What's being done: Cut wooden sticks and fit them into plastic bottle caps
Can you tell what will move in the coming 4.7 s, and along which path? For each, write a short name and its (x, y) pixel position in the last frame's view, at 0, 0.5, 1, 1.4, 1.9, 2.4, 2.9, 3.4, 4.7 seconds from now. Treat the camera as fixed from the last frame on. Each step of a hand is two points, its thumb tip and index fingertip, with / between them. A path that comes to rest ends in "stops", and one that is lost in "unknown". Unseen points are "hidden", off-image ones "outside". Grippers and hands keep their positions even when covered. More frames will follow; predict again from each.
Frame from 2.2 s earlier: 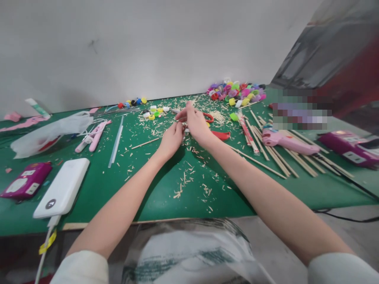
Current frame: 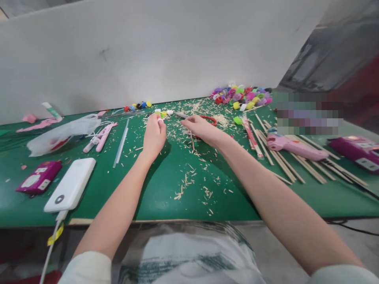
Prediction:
white plastic bottle cap: (160, 121) (150, 122) (149, 118) (152, 130) (148, 132) (144, 134) stops
red-handled pliers: (214, 139) (214, 139) (196, 133) (196, 130) (188, 114) (177, 112) (176, 121) (175, 122) (186, 90)
thin wooden stick: (140, 148) (140, 148) (140, 148) (140, 148) (156, 138) (159, 131) (163, 123) (162, 123) (181, 121)
left hand: (162, 117)/(163, 120) (149, 122)/(150, 117) (153, 127)/(157, 124) (148, 127)/(152, 124) (155, 137)/(155, 141) unknown
right hand: (179, 121)/(183, 121) (190, 127)/(187, 124) (195, 137)/(201, 128) (201, 134)/(201, 130) (189, 123)/(190, 122) (177, 123)/(178, 126) (175, 128)/(181, 130) (175, 129)/(182, 130) (199, 97)/(199, 100)

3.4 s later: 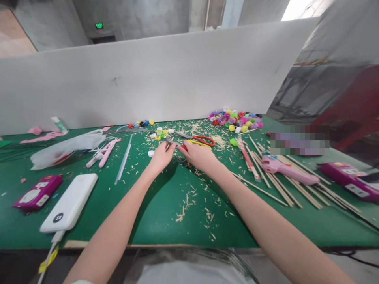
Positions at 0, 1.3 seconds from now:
red-handled pliers: (183, 147) (194, 116)
thin wooden stick: (168, 144) (182, 143)
left hand: (175, 143)/(173, 150) (184, 149)/(185, 156)
right hand: (179, 148)/(185, 149) (200, 120)/(201, 122)

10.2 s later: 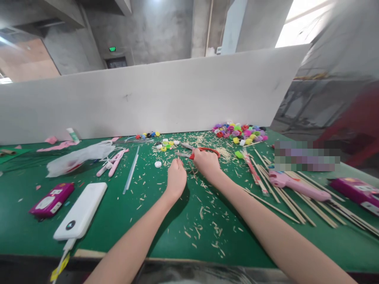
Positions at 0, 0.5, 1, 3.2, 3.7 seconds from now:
red-handled pliers: (192, 156) (189, 155) (206, 150) (194, 153) (188, 150)
thin wooden stick: hidden hidden (224, 172) (180, 156) (176, 154)
right hand: (195, 152)/(197, 156) (194, 152)/(194, 153) (214, 151)/(212, 153) (197, 151)/(195, 153) (193, 147)/(190, 149)

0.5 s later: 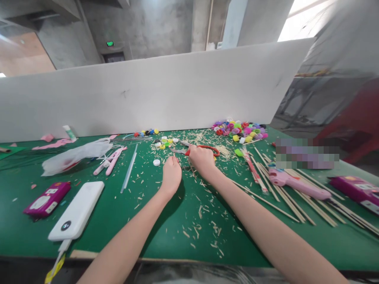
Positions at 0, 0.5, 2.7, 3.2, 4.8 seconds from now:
red-handled pliers: (187, 153) (205, 147) (193, 151) (186, 148) hidden
thin wooden stick: hidden (222, 170) (178, 154) (174, 152) hidden
right hand: (193, 150)/(192, 151) (213, 149)/(210, 151) (195, 149)/(194, 151) (191, 145)/(188, 146) (219, 130)/(222, 134)

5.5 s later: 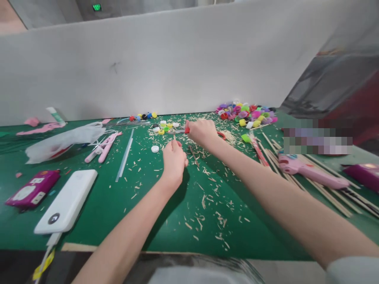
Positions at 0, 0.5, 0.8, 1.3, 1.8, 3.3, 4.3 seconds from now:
red-handled pliers: (187, 130) (206, 140) (204, 145) (216, 132) (205, 145) (218, 136) (224, 137)
thin wooden stick: (175, 138) (183, 145) (185, 145) (188, 145) (183, 146) (228, 170) (238, 169)
right hand: (197, 125)/(197, 129) (204, 137)/(206, 140) (202, 138)/(204, 144) (217, 135)/(218, 137) (201, 145)/(203, 148) (217, 137)/(218, 140) (225, 138)/(227, 139)

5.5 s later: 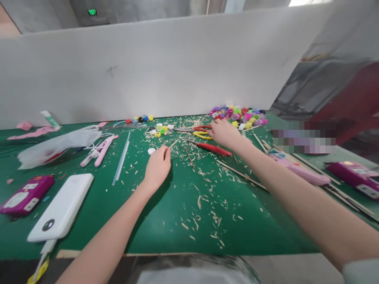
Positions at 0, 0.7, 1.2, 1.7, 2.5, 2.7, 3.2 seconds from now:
scissors with red and yellow handles: (198, 132) (199, 134) (194, 137) (191, 147) (186, 162) (186, 162) (187, 165)
thin wooden stick: (173, 145) (175, 147) (171, 146) (157, 140) (167, 143) stops
left hand: (169, 150)/(171, 157) (170, 153)/(171, 159) (167, 151)/(169, 159) (157, 144)/(162, 147) (165, 146)/(170, 153) (166, 147)/(170, 154) (167, 149)/(169, 157)
right hand: (207, 132)/(209, 131) (210, 135)/(210, 131) (200, 123)/(201, 136) unknown

